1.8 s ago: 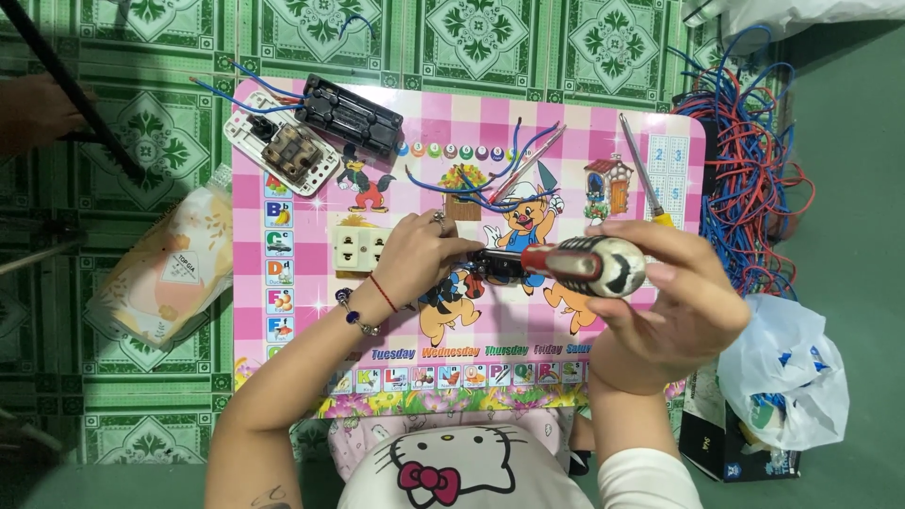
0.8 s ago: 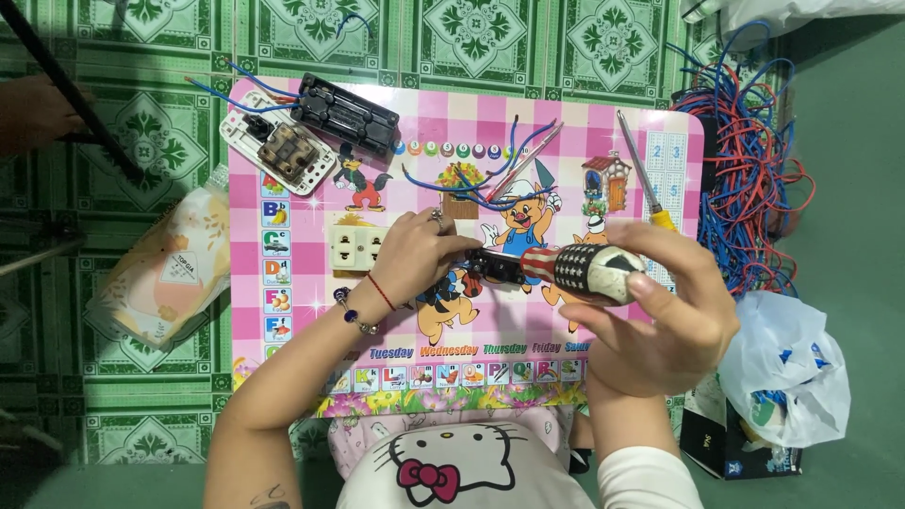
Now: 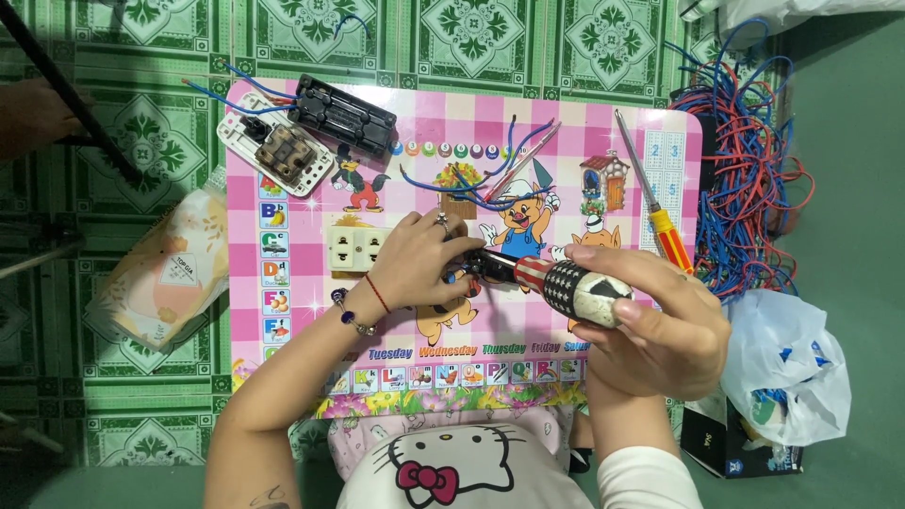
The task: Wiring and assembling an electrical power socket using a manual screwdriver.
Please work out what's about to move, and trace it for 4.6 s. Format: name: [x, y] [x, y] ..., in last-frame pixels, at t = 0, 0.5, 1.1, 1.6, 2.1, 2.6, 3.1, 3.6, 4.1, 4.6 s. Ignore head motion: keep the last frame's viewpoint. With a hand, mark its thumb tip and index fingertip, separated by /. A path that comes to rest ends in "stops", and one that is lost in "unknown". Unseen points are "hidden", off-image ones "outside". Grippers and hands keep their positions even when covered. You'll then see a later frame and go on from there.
screwdriver with stars-and-stripes handle: [563, 286] [569, 266] [579, 254] [579, 263] [566, 266] [574, 273] stops
left hand: [467, 274]/[477, 241] [483, 273]/[473, 242] [463, 252]/[466, 245] stops
right hand: [568, 328]/[620, 311] [581, 306]/[630, 276] [565, 282]/[651, 257] [600, 310]/[651, 274] [551, 298]/[623, 293] [547, 309]/[621, 297] [561, 312]/[621, 294] [556, 322]/[610, 295] [563, 325]/[629, 288] [551, 316]/[627, 282]

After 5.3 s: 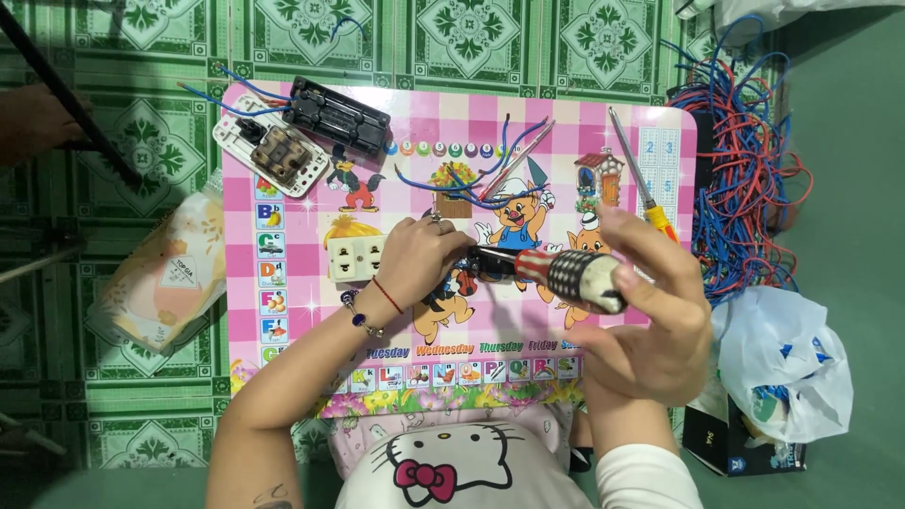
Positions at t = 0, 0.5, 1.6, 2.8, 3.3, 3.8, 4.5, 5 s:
screwdriver with stars-and-stripes handle: [564, 274] [571, 285] [663, 315] [672, 298] [578, 230] [577, 261] [572, 263] [560, 281]
left hand: [461, 251]/[467, 243] [460, 251]/[467, 242] [461, 252]/[462, 240] [463, 256]/[467, 238] [468, 287]/[475, 236] [470, 274]/[476, 241] [471, 271]/[477, 240] [476, 279]/[484, 236]
right hand: [558, 332]/[620, 281] [557, 313]/[633, 295] [752, 374]/[778, 316] [760, 359]/[780, 286] [610, 260]/[630, 201] [562, 278]/[595, 267] [541, 294]/[573, 279] [533, 309]/[566, 293]

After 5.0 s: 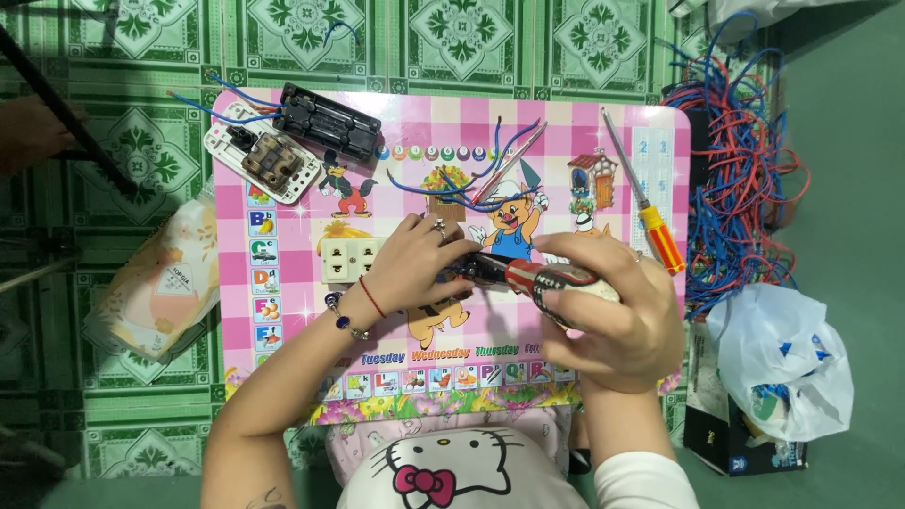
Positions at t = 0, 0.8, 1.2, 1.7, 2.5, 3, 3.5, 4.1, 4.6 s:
screwdriver with stars-and-stripes handle: [552, 284] [551, 265] [554, 273] [560, 268] [563, 278] [562, 267] [565, 285] [565, 284] [574, 289]
left hand: [473, 284]/[479, 241] [495, 273]/[484, 257] [496, 271]/[494, 261] [503, 273]/[499, 262] [503, 275]/[499, 265] [501, 272]/[497, 262] [500, 274]/[503, 265] stops
right hand: [526, 312]/[558, 297] [505, 279]/[554, 257] [504, 283]/[553, 258] [520, 273]/[582, 255] [516, 281]/[577, 261] [535, 275]/[591, 266] [518, 298]/[582, 269] [528, 295]/[582, 281] [550, 295]/[595, 275]

